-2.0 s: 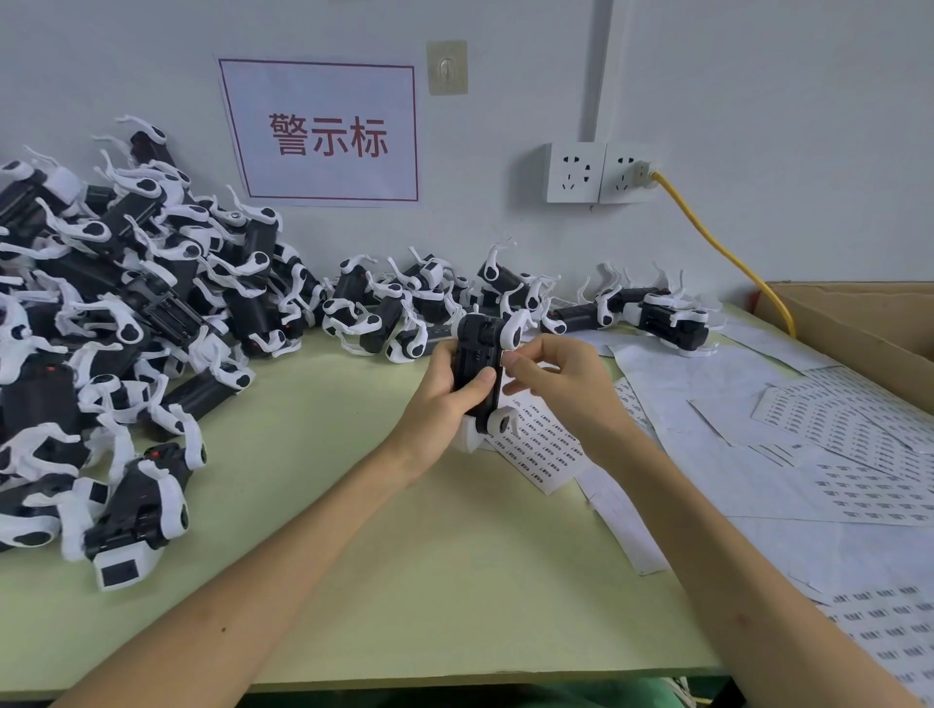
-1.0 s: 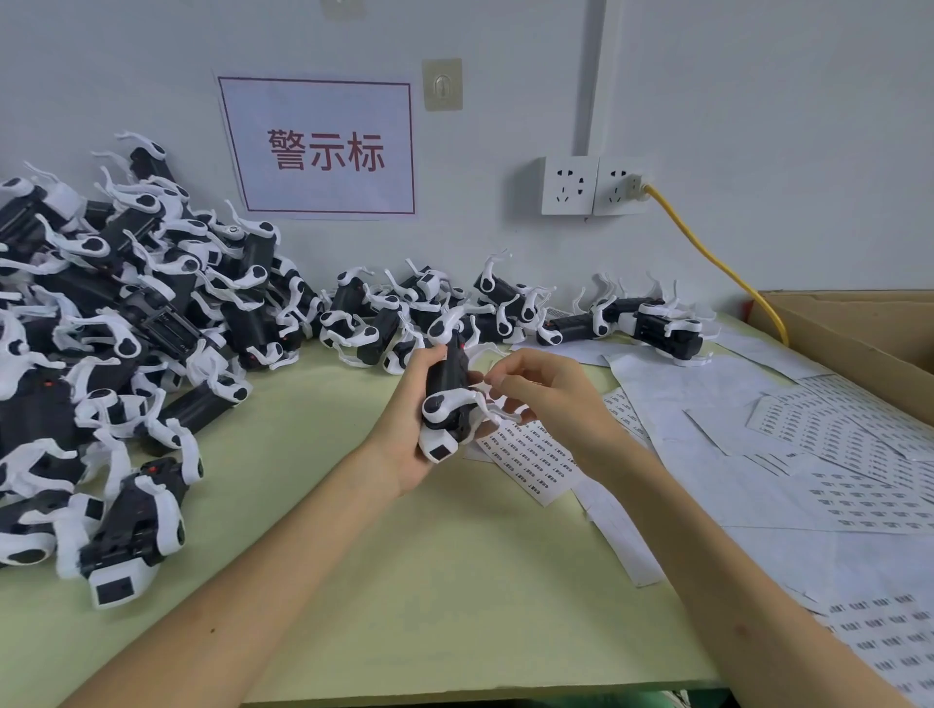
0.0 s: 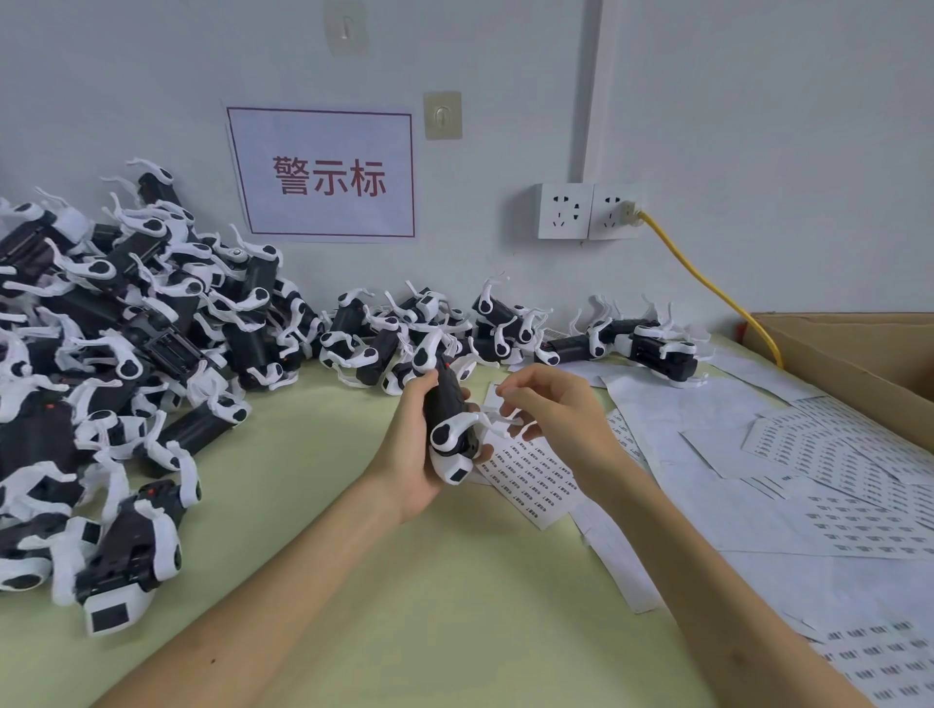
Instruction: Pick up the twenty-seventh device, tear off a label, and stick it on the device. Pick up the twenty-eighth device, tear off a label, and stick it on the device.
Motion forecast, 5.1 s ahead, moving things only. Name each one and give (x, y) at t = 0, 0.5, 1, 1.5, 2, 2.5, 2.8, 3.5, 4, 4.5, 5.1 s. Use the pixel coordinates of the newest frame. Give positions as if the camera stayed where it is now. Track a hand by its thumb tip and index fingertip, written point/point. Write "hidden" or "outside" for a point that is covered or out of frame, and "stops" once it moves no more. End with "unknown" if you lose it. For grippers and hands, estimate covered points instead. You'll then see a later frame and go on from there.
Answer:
black and white robot dog toy: (447, 418) (455, 414) (479, 434) (464, 397) (547, 369) hidden hidden hidden hidden hidden hidden
black and white robot dog toy: (420, 371) (420, 371) (420, 371) (420, 371) (420, 371) (420, 371) (420, 371) (430, 365) (461, 389) (483, 391) (508, 367)
left hand: (441, 370)/(473, 396) (451, 374)/(477, 401) (496, 387)/(526, 428) (428, 369)/(447, 376) (422, 384)/(438, 396) (436, 395)/(446, 403) (434, 395)/(439, 394) (429, 378)/(419, 371) (419, 382)/(425, 385) (416, 369)/(437, 381) (474, 367)/(505, 392)
right hand: (506, 393)/(501, 400) (521, 383)/(511, 377) (514, 370)/(483, 378) (507, 371)/(488, 377) (587, 351)/(577, 362) (637, 355)/(628, 337) (532, 403)/(523, 383) (503, 426)/(492, 418) (497, 441)/(493, 370) (487, 418)/(509, 379) (509, 369)/(517, 379)

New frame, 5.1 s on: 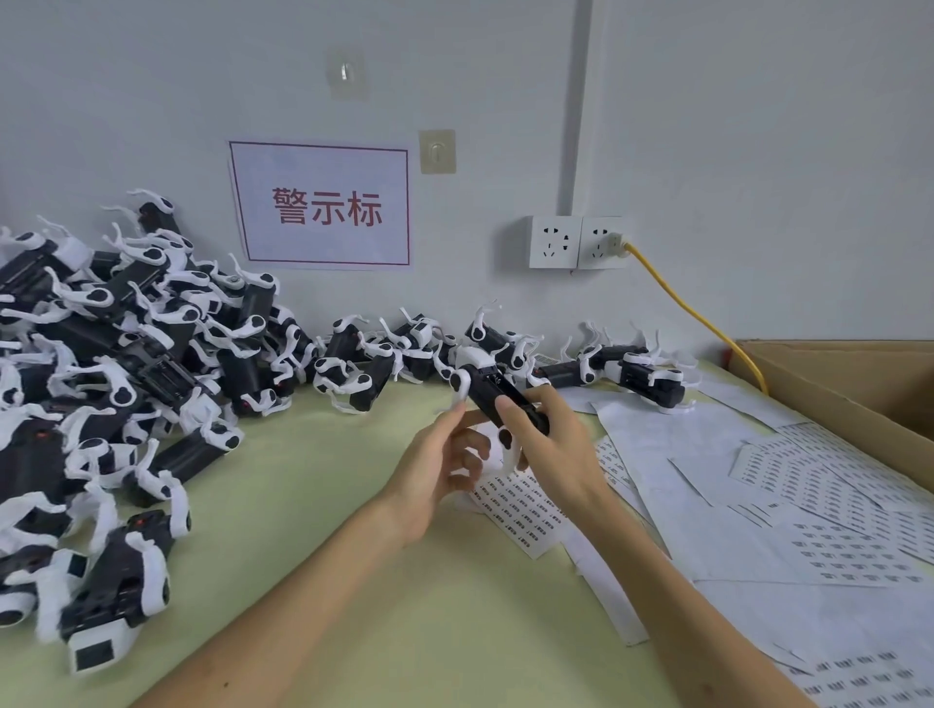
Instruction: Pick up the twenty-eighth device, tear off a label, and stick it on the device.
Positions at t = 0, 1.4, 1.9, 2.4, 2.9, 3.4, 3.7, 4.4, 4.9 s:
black and white robot dog toy: (499, 397) (468, 423) (433, 415) (441, 415) (450, 421) (475, 442) (480, 450) (481, 451) (447, 434)
white sheet of printed labels: (515, 505) (515, 505) (504, 497) (505, 466) (489, 477) (523, 473) (534, 483) (533, 486) (502, 471)
left hand: (467, 396)/(497, 420) (465, 398)/(489, 420) (431, 386)/(443, 424) (444, 374)/(444, 438) (463, 392)/(468, 395) (490, 425)/(497, 438) (499, 439)/(508, 440) (499, 439)/(511, 440) (462, 405)/(464, 437)
right hand: (501, 398)/(508, 408) (503, 404)/(493, 374) (502, 469)/(505, 411) (512, 425)/(504, 399) (494, 419)/(497, 416) (525, 412)/(524, 438) (526, 397)/(518, 420) (532, 393)/(525, 408) (552, 407)/(544, 376)

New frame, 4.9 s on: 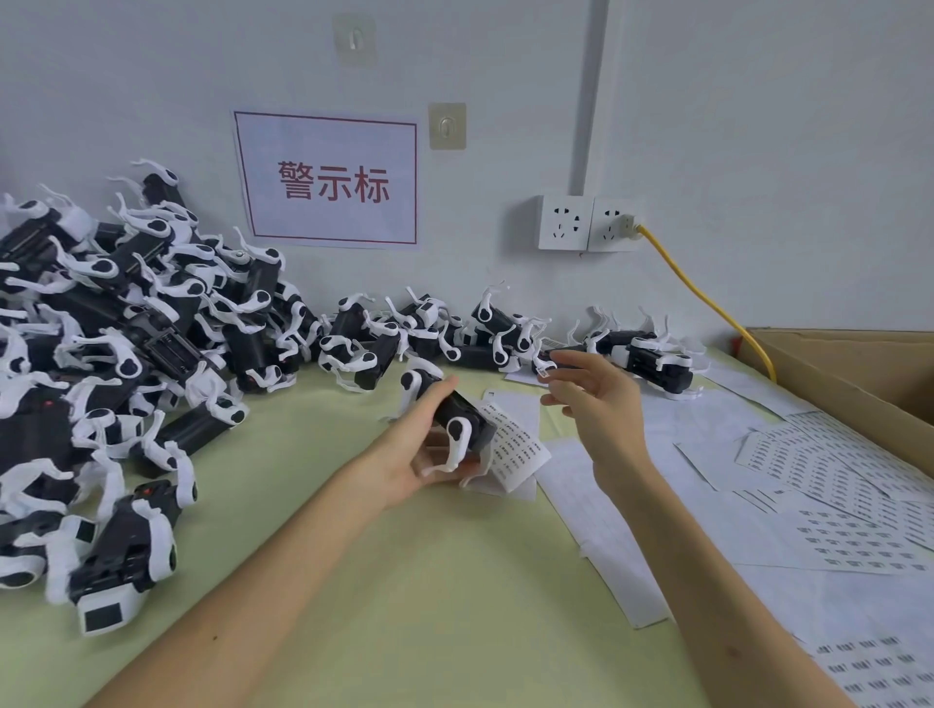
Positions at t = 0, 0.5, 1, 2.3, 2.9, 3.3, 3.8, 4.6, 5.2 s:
black and white robot dog toy: (452, 413) (460, 418) (479, 402) (449, 380) (527, 335) (508, 395) (457, 378) (494, 395) (495, 395)
white sheet of printed labels: (509, 447) (507, 463) (541, 451) stops
small white label: (546, 374) (548, 377) (533, 389) hidden hidden hidden hidden hidden hidden
left hand: (468, 384)/(470, 417) (475, 383)/(475, 437) (487, 375)/(513, 395) (469, 359)/(496, 378) (467, 433)/(489, 424) (498, 382)/(530, 402) (457, 372)/(477, 371) (500, 398)/(501, 379) (500, 398)/(501, 378)
right hand: (559, 389)/(551, 357) (549, 385)/(549, 365) (529, 394)/(530, 392) (471, 415)/(515, 348) (576, 342)/(559, 347) (544, 347)/(539, 346) (526, 375)/(527, 378) (517, 379)/(517, 391) (519, 378)/(518, 390)

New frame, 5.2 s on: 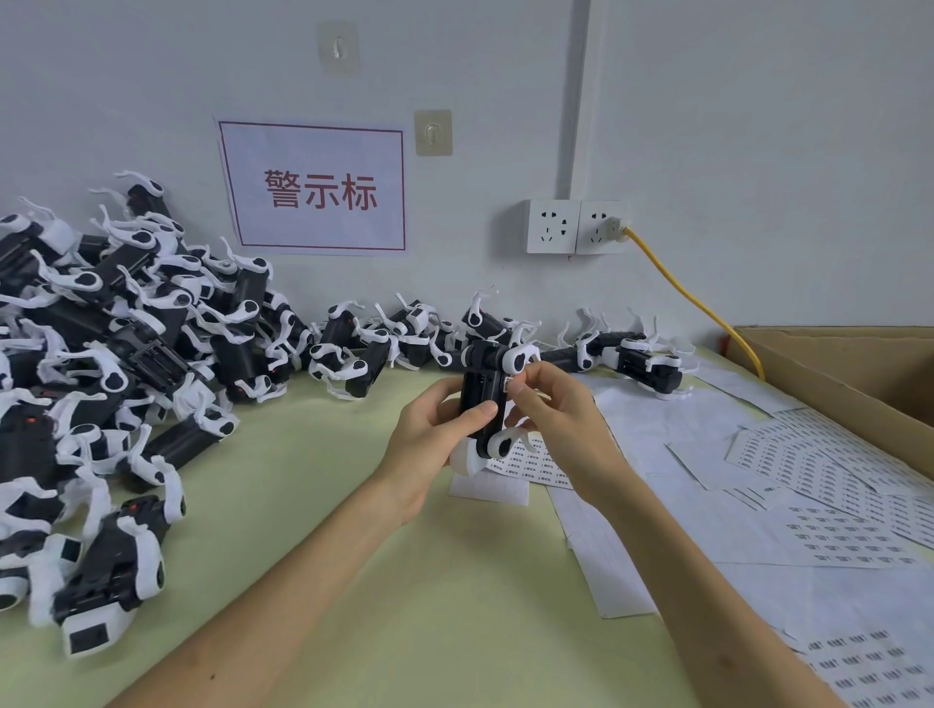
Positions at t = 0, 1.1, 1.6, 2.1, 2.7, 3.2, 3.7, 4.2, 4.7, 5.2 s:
black and white robot dog toy: (485, 400) (482, 397) (482, 399) (490, 406) (489, 409) (485, 420) (481, 419) (477, 421) (464, 431) (480, 458)
left hand: (490, 404)/(490, 383) (493, 411)/(483, 376) (492, 406)/(490, 384) (488, 401)/(510, 393) (484, 401)/(515, 407) (494, 403)/(511, 405) (489, 402)/(507, 404) (489, 396)/(507, 415) (477, 398)/(505, 416) (499, 423)/(532, 469)
right hand: (509, 383)/(507, 395) (511, 387)/(507, 401) (506, 385)/(508, 397) (501, 377)/(516, 403) (512, 396)/(519, 406) (489, 390)/(506, 417) (490, 391)/(502, 415) (491, 395)/(496, 418) (496, 413)/(493, 418) (558, 370)/(538, 366)

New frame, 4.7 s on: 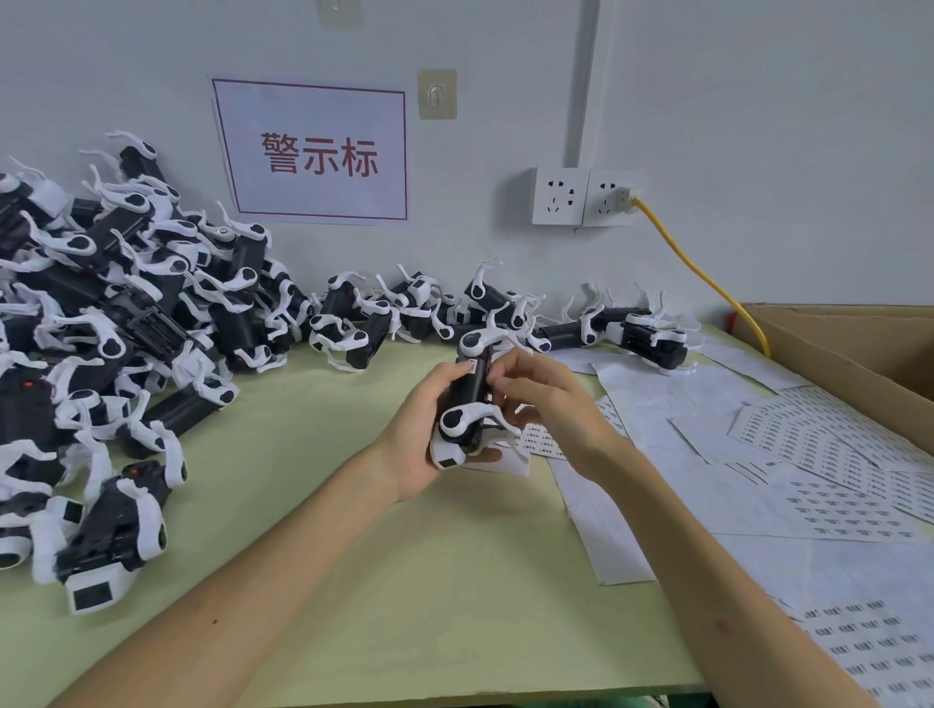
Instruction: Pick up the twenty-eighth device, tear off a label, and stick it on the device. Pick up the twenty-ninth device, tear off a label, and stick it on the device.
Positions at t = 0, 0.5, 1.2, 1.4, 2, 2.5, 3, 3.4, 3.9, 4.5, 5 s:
black and white robot dog toy: (466, 401) (481, 427) (479, 361) (482, 375) (490, 356) (926, 339) hidden hidden hidden hidden hidden
black and white robot dog toy: (368, 339) (368, 339) (368, 339) (368, 339) (368, 339) (368, 339) (368, 339) (353, 327) (416, 325) (473, 374) (481, 376)
white sheet of printed labels: (533, 439) (533, 439) (533, 439) (533, 439) (533, 439) (533, 439) (533, 439) (454, 407) (525, 432) stops
left hand: (480, 369)/(507, 387) (501, 393)/(533, 439) (427, 334)/(445, 331) (426, 322)/(452, 335) (398, 337)/(432, 359) (432, 361)/(461, 377) (394, 361)/(363, 324) (365, 360)/(338, 350) (387, 323)/(413, 344) (452, 345)/(495, 403) (462, 351)/(503, 391)
right hand: (498, 384)/(495, 388) (563, 340)/(542, 336) (517, 364)/(515, 362) (515, 383)/(497, 382) (530, 349)/(514, 365) (675, 330)/(649, 322) (508, 404)/(496, 397) (489, 424)/(473, 433) (495, 376)/(478, 377) (496, 364)/(489, 384) (508, 350)/(479, 372)

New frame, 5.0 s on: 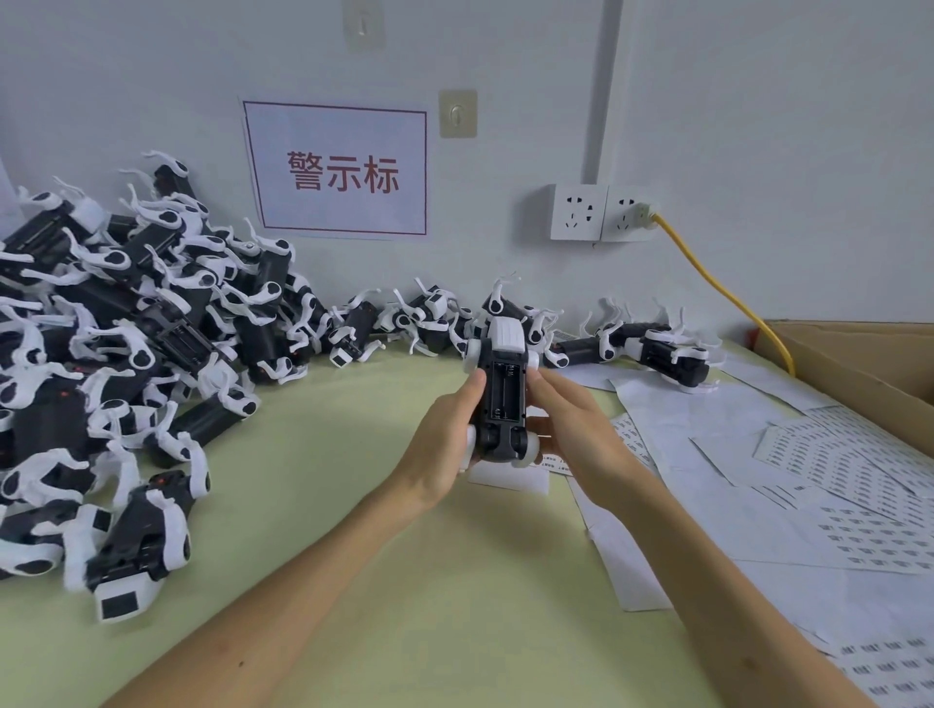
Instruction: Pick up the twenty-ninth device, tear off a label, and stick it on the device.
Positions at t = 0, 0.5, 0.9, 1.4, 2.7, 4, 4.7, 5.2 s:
black and white robot dog toy: (504, 394) (506, 394) (530, 407) (497, 393) (508, 405) (447, 399) (452, 386) (473, 396)
white sheet of printed labels: (549, 455) (549, 455) (549, 455) (549, 455) (549, 455) (534, 414) (514, 441) (514, 461)
left hand: (482, 368)/(523, 408) (482, 376)/(498, 425) (510, 394)/(521, 437) (478, 366)/(525, 391) (516, 384)/(543, 403) (501, 400)/(478, 396) (495, 399)/(485, 396) (493, 412)/(491, 406)
right hand: (528, 367)/(498, 389) (494, 410)/(516, 346) (527, 370)/(533, 365) (515, 393)/(514, 342) (550, 375)/(523, 362) (572, 373)/(561, 367) (510, 397)/(505, 384) (505, 399)/(505, 402)

